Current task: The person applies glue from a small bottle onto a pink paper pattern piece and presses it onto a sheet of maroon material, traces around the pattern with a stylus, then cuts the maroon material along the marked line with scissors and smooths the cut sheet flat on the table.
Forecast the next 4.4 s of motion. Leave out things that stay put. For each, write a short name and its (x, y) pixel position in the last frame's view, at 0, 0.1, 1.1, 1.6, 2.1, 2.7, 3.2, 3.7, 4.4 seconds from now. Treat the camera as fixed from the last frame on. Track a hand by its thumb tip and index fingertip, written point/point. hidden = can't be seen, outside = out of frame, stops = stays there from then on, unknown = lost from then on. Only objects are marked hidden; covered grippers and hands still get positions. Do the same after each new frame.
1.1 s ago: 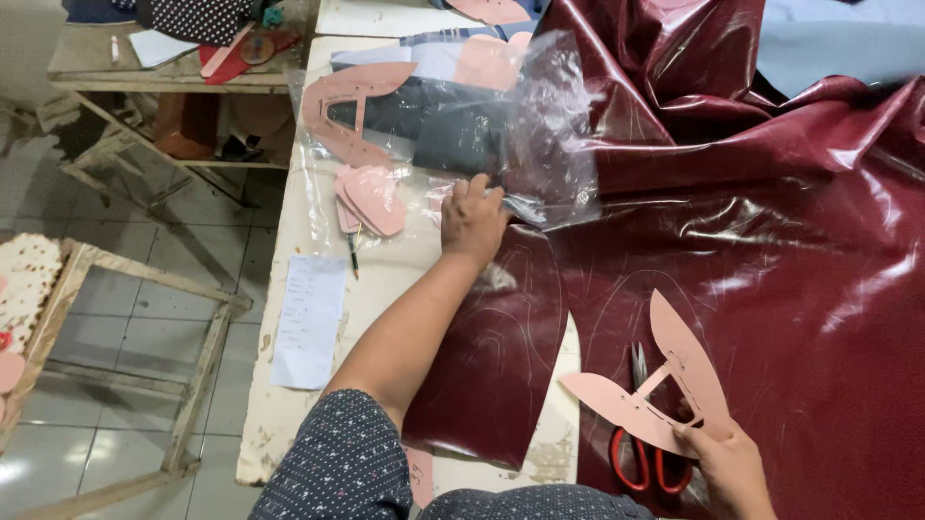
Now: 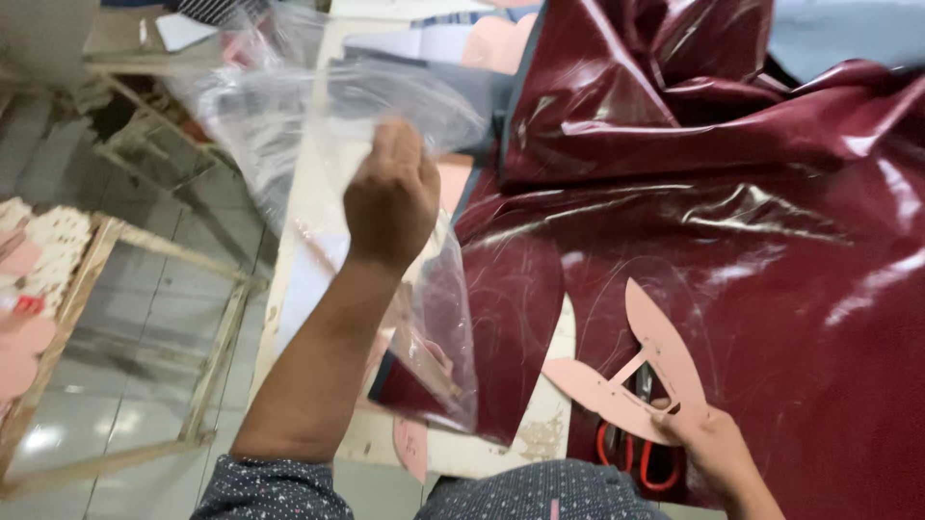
large glossy maroon sheet: (737, 238) (737, 238) (785, 215) (746, 222) (667, 224) (642, 216) (647, 219) (629, 239) (677, 274)
pink V-shaped paper pattern: (643, 376) (644, 369) (548, 268) (548, 268) (548, 268) (548, 268) hidden hidden hidden
clear plastic bag with pink patterns: (369, 217) (389, 225) (399, 241) stops
left hand: (422, 153)/(415, 138) (439, 156)/(433, 149) outside unknown
right hand: (660, 416)/(653, 407) (665, 418)/(655, 411) (580, 400)/(633, 346) (604, 332)/(645, 278) (560, 355)/(569, 310) (570, 345)/(573, 313) (499, 295)/(497, 275) (624, 367)/(620, 354) outside

